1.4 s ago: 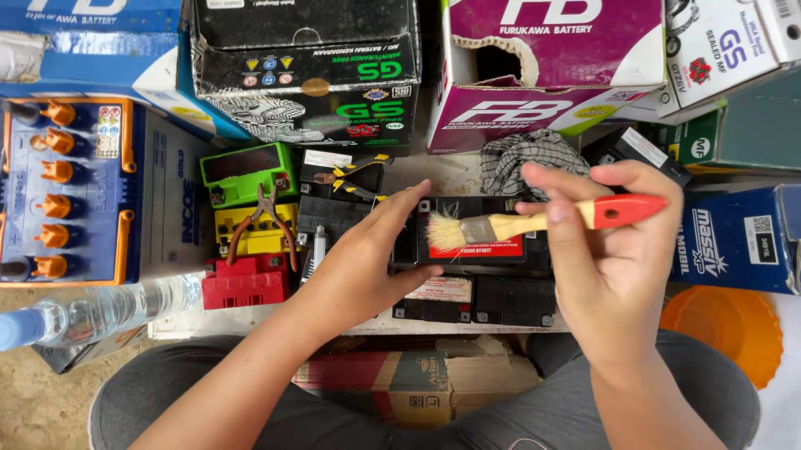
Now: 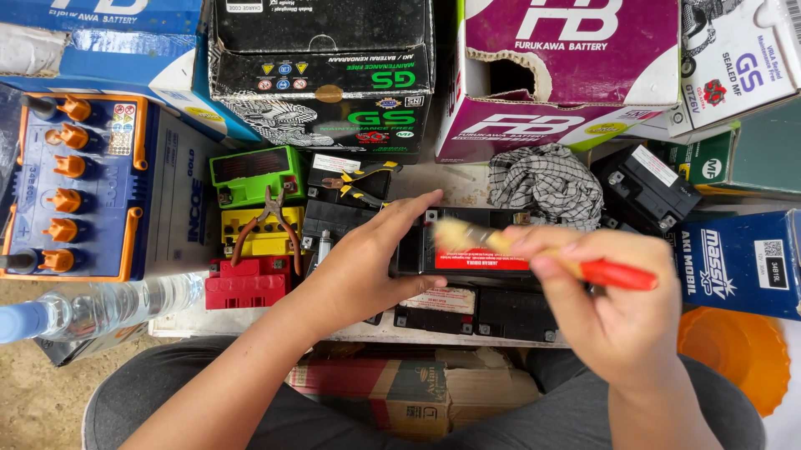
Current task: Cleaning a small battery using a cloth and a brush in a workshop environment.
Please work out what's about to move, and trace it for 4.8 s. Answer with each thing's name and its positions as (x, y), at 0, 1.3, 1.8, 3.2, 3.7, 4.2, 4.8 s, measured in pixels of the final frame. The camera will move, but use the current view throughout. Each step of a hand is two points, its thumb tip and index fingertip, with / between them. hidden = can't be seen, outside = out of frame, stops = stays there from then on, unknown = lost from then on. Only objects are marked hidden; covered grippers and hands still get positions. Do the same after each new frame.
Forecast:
paintbrush with red-tipped wooden handle: (543, 255) (559, 270) (564, 275) (476, 312) (500, 291) (420, 365) (457, 375)
left hand: (442, 286)/(439, 196) (440, 285)/(437, 194) (440, 285)/(437, 194) (423, 280)/(437, 191) (433, 288)/(421, 174) (416, 301)/(415, 182) (412, 301)/(427, 187)
right hand: (547, 259)/(563, 261) (559, 274)/(581, 261) (567, 278)/(589, 268) (467, 331)/(472, 326) (500, 316)/(496, 303) (407, 394)/(396, 379) (458, 416)/(451, 397)

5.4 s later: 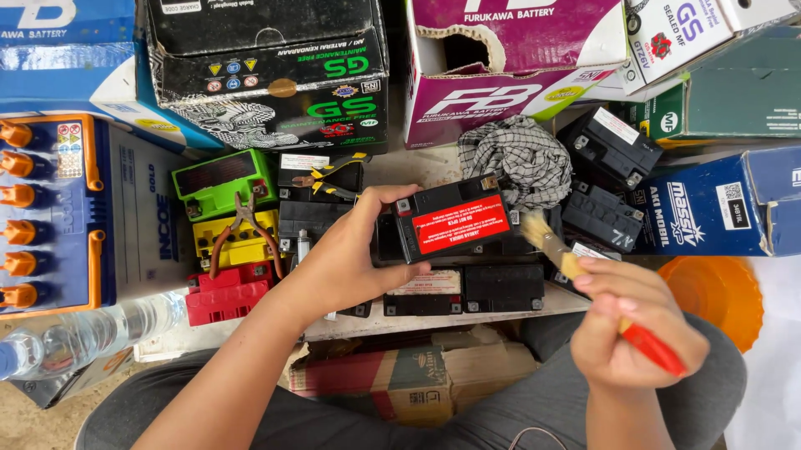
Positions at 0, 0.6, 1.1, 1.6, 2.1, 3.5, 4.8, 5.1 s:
paintbrush with red-tipped wooden handle: (602, 295) (517, 288) (538, 289) (569, 267) (575, 253) (513, 268) (453, 322) (492, 288)
small black battery with red label: (453, 220) (445, 214) (435, 218) stops
left hand: (424, 272)/(411, 193) (419, 257)/(408, 180) (406, 242)/(391, 176) (408, 237)/(402, 175) (406, 235)/(394, 166) (402, 235)/(403, 168) (396, 216)/(409, 175) (393, 211)/(408, 173)
right hand: (612, 292)/(637, 306) (538, 313)/(566, 305) (568, 317)/(594, 314) (600, 277)/(628, 282) (608, 262)/(634, 268) (536, 287)/(559, 281) (454, 346)/(455, 341) (495, 316)/(491, 316)

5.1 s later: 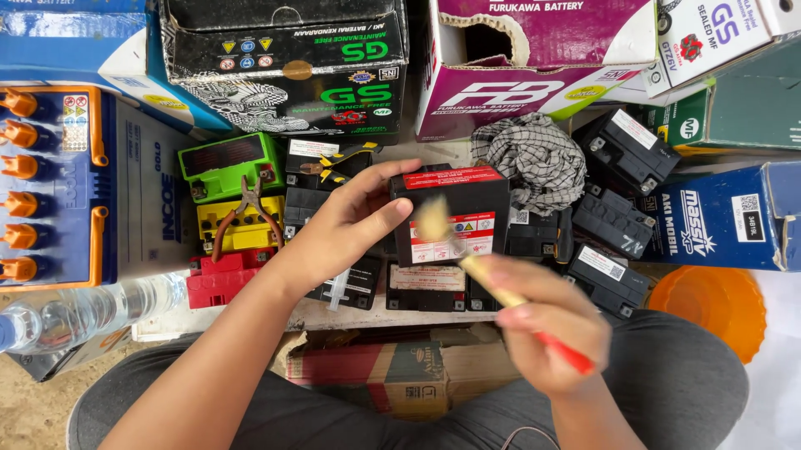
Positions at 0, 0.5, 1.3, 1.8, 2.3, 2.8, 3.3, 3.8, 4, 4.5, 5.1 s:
paintbrush with red-tipped wooden handle: (504, 289) (477, 302) (599, 254) (503, 280) (542, 266) (524, 277) (608, 250) (534, 267) (582, 246) (586, 239) (505, 278)
right hand: (506, 317)/(502, 317) (485, 322)/(492, 311) (625, 251)/(638, 243) (526, 289)/(536, 282) (567, 273)/(578, 260) (541, 288)/(553, 274) (639, 246)/(655, 239) (560, 270)/(572, 260) (616, 253)/(639, 244) (623, 247)/(644, 244) (523, 292)/(544, 283)

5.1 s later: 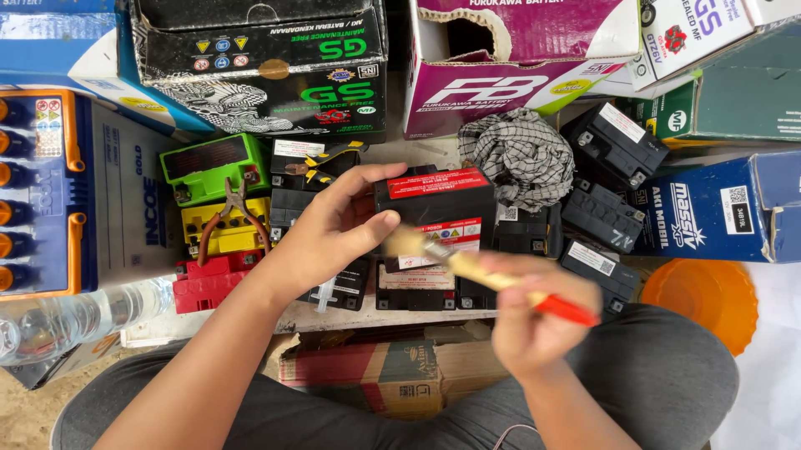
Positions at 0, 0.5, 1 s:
paintbrush with red-tipped wooden handle: (492, 278) (633, 218) (590, 213)
right hand: (509, 291)/(531, 281) (677, 219)/(694, 222) (624, 216)/(635, 215)

